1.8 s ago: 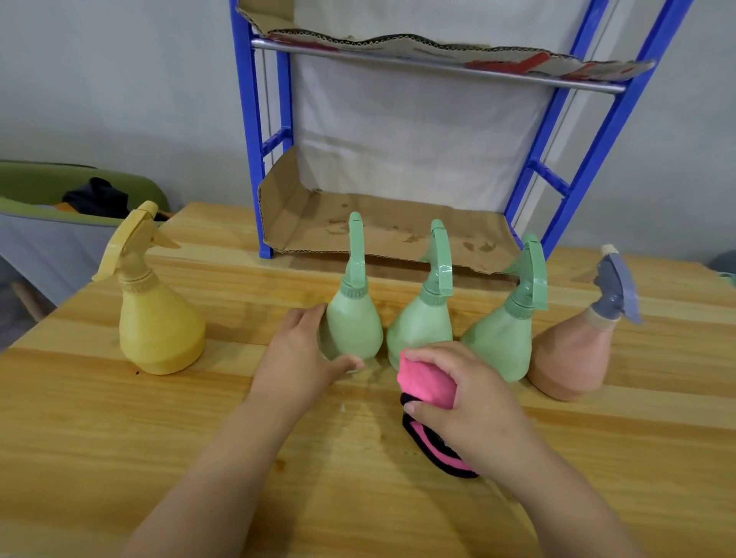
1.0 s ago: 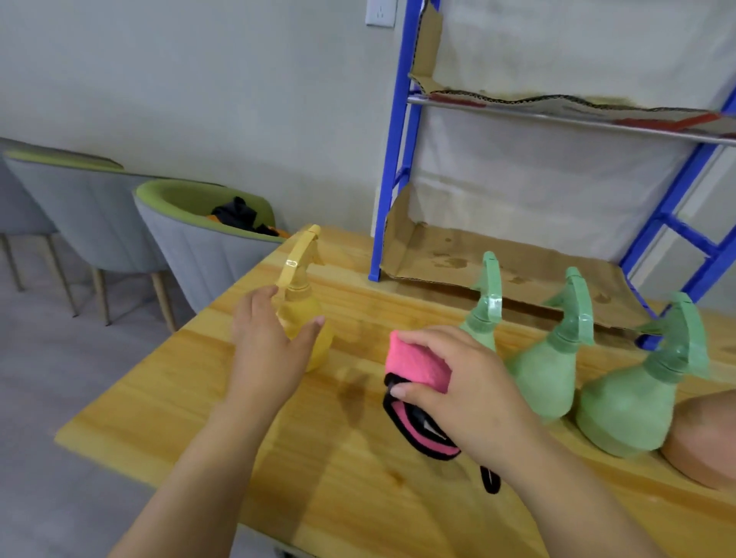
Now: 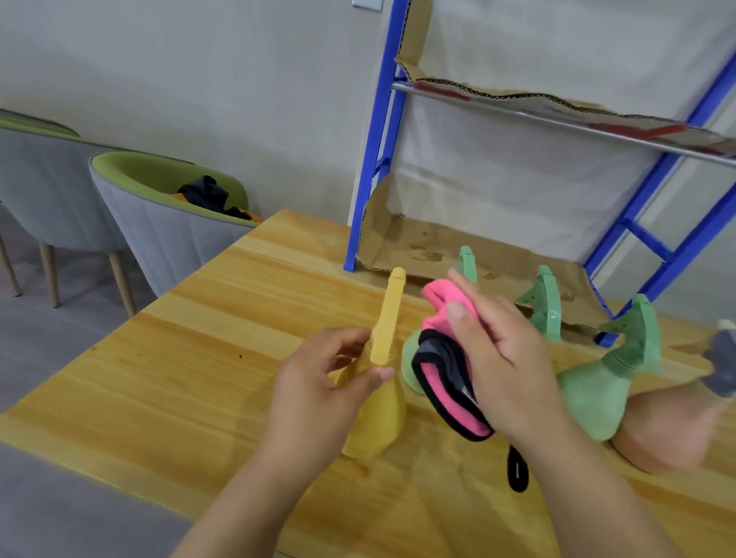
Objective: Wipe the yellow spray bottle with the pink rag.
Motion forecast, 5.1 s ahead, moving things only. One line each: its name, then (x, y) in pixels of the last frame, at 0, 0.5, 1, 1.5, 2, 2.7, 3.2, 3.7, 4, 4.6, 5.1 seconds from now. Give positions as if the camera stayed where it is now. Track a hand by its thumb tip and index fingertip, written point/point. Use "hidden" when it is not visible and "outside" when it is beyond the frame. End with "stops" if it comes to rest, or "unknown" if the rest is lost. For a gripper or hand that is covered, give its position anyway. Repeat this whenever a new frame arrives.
yellow spray bottle: (377, 391) (388, 406) (393, 402) (391, 394) (387, 390) (396, 391) (399, 388) (421, 379) (417, 387) (393, 368) (402, 341)
pink rag with black trim: (449, 362) (433, 354) (448, 339) (439, 372) (419, 392) (450, 400) (470, 424) (486, 462) (492, 449) (423, 400) (393, 419)
left hand: (392, 370)/(385, 339) (395, 382)/(397, 349) (392, 376)/(408, 345) (399, 343)/(404, 313) (402, 341)/(403, 318) (412, 332)/(426, 316) (420, 335)/(424, 305) (492, 381)/(470, 324) (440, 351)/(445, 317) (395, 341)/(404, 303) (397, 343)/(411, 304)
right hand: (454, 301)/(441, 262) (424, 344)/(399, 298) (442, 315)/(423, 275) (421, 347)/(424, 321) (409, 362)/(409, 338) (448, 343)/(445, 315) (456, 371)/(449, 354) (466, 411)/(457, 380) (486, 409)/(479, 368) (418, 340)/(424, 333) (393, 376)/(393, 366)

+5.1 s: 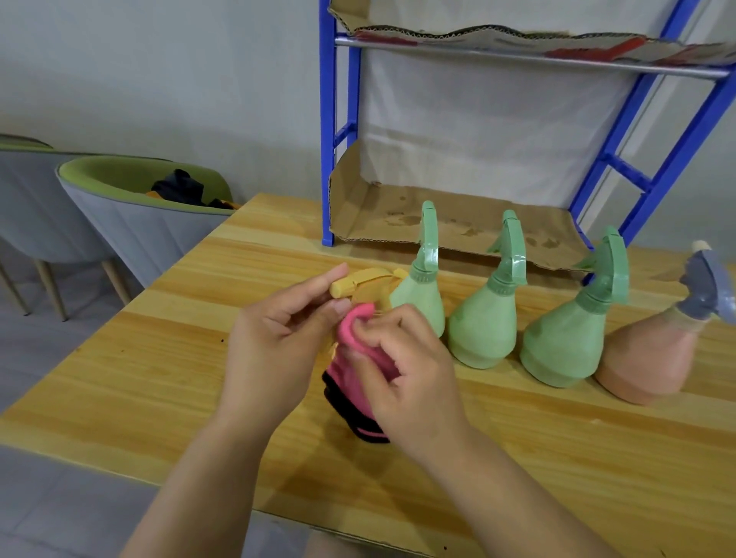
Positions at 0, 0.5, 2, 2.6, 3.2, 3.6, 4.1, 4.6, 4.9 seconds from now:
yellow spray bottle: (359, 301) (360, 337) (341, 326) (346, 335) (343, 356) (351, 358) (400, 329) (478, 314) (517, 310)
pink rag with black trim: (357, 377) (395, 360) (366, 382) (359, 394) (384, 414) (369, 405) (420, 367) (503, 358) (545, 349)
left hand: (348, 304)/(354, 262) (373, 290)/(372, 270) (354, 315)/(364, 287) (352, 307)/(356, 293) (351, 395)/(340, 331) (369, 394)/(357, 338) (406, 364)/(401, 300) (460, 322)/(457, 293) (511, 333)/(500, 283)
right hand: (352, 337)/(352, 327) (388, 316)/(396, 300) (351, 331)/(344, 311) (349, 339)/(352, 329) (379, 380)/(382, 337) (371, 371)/(382, 317) (433, 325)/(430, 267) (517, 303)/(484, 271) (554, 297)/(516, 252)

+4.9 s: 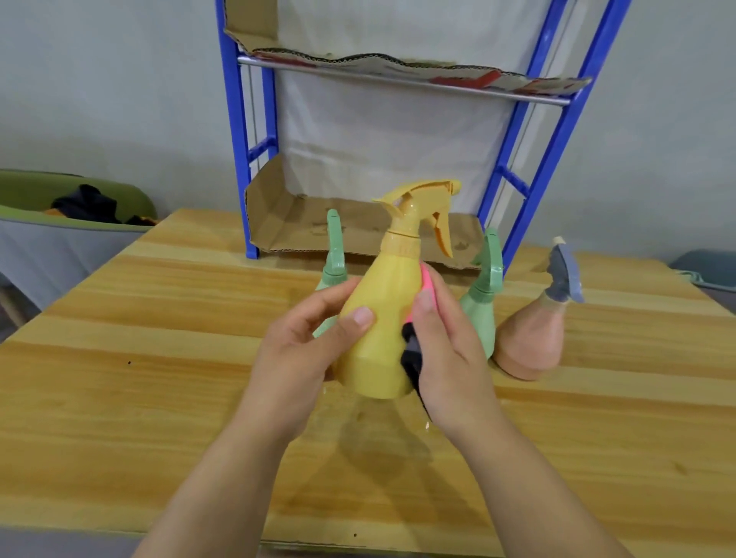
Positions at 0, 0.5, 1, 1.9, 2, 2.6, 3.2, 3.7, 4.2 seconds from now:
yellow spray bottle: (389, 301) (424, 290) (424, 295) (431, 292) (426, 295) (430, 289) (434, 293) (430, 298) (411, 311)
pink rag with black trim: (415, 334) (455, 331) (456, 330) (456, 334) (446, 336) (456, 328) (469, 325) (473, 321) (452, 324)
left hand: (380, 321)/(378, 279) (392, 329)/(394, 292) (392, 355)/(383, 300) (384, 304)/(390, 281) (396, 322)/(387, 282) (381, 310)/(382, 296) (375, 316)/(385, 288) (421, 369)/(408, 295) (424, 372)/(409, 308)
right hand: (409, 287)/(395, 252) (456, 269)/(406, 263) (453, 266)/(410, 262) (470, 276)/(425, 260) (453, 274)/(421, 288) (465, 260)/(430, 265) (479, 270)/(445, 243) (468, 260)/(429, 233) (447, 275)/(411, 257)

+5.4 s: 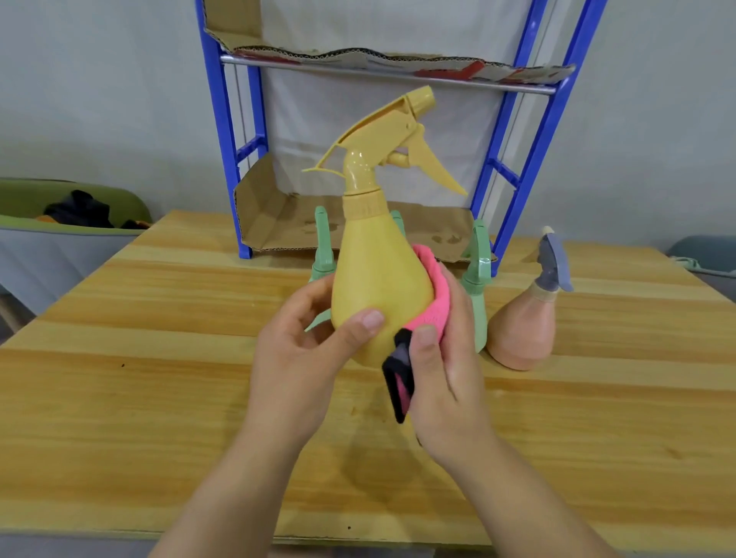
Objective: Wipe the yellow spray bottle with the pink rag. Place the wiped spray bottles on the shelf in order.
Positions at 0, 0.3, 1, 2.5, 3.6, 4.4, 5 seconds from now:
yellow spray bottle: (377, 255) (390, 263) (391, 266) (384, 263) (251, 330) (253, 301) (248, 303)
pink rag with black trim: (419, 328) (426, 358) (431, 353) (429, 336) (350, 387) (351, 383) (356, 394)
left hand: (390, 328)/(361, 275) (365, 297)/(369, 271) (380, 304)/(383, 283) (394, 352)/(365, 282) (273, 378)/(231, 325) (264, 336)/(219, 297) (330, 357)/(316, 326)
right hand: (415, 301)/(412, 246) (446, 313)/(406, 279) (448, 285)/(407, 263) (434, 302)/(412, 257) (330, 336)/(316, 340) (313, 381)/(346, 310) (364, 401)/(353, 362)

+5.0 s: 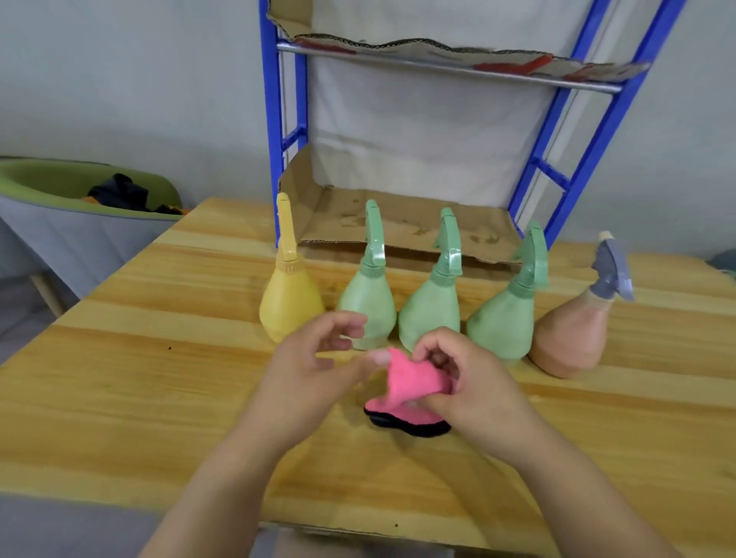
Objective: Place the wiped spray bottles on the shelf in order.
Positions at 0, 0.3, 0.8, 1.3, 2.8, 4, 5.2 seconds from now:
pink rag with black trim: (408, 394) (490, 425) outside outside outside (710, 469) (710, 469)
green spray bottle: (508, 311) (508, 311) (508, 311) (508, 311) (508, 311) (523, 326) outside
pink spray bottle with gray trigger: (576, 322) (576, 322) (576, 322) (576, 322) (576, 322) (587, 341) outside
left hand: (391, 355)/(372, 323) (456, 385)/(454, 383) (625, 416)/(644, 394) (696, 434)/(731, 434) (627, 439)/(628, 419) (553, 297)/(525, 286) outside
right hand: (414, 400)/(408, 361) (429, 410)/(452, 363) (601, 465)/(641, 422) (713, 481)/outside (721, 470)/(715, 436) (589, 306)/(594, 301) outside

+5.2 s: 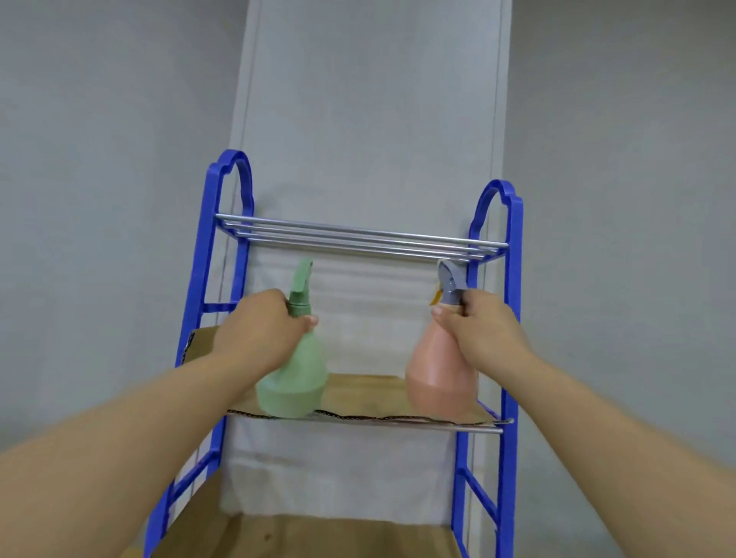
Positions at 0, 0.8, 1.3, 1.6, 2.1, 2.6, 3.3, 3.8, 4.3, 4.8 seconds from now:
green spray bottle: outside outside outside outside outside outside outside (356, 542) (352, 548) outside
green spray bottle: outside outside outside outside outside outside outside (437, 547) (430, 548) outside
pink spray bottle with gray trigger: (443, 359) (423, 367) stops
left hand: (316, 313)/(292, 324) (305, 323)/(290, 335) (299, 340)/(282, 340) (310, 412)/(291, 414) outside outside outside (368, 511)/(357, 518) (363, 523)/(347, 526) outside
right hand: (435, 304)/(442, 312) (417, 329)/(425, 333) (439, 339)/(454, 348) (440, 393)/(458, 393) outside outside outside (425, 510)/(441, 518) (415, 518)/(435, 523) outside

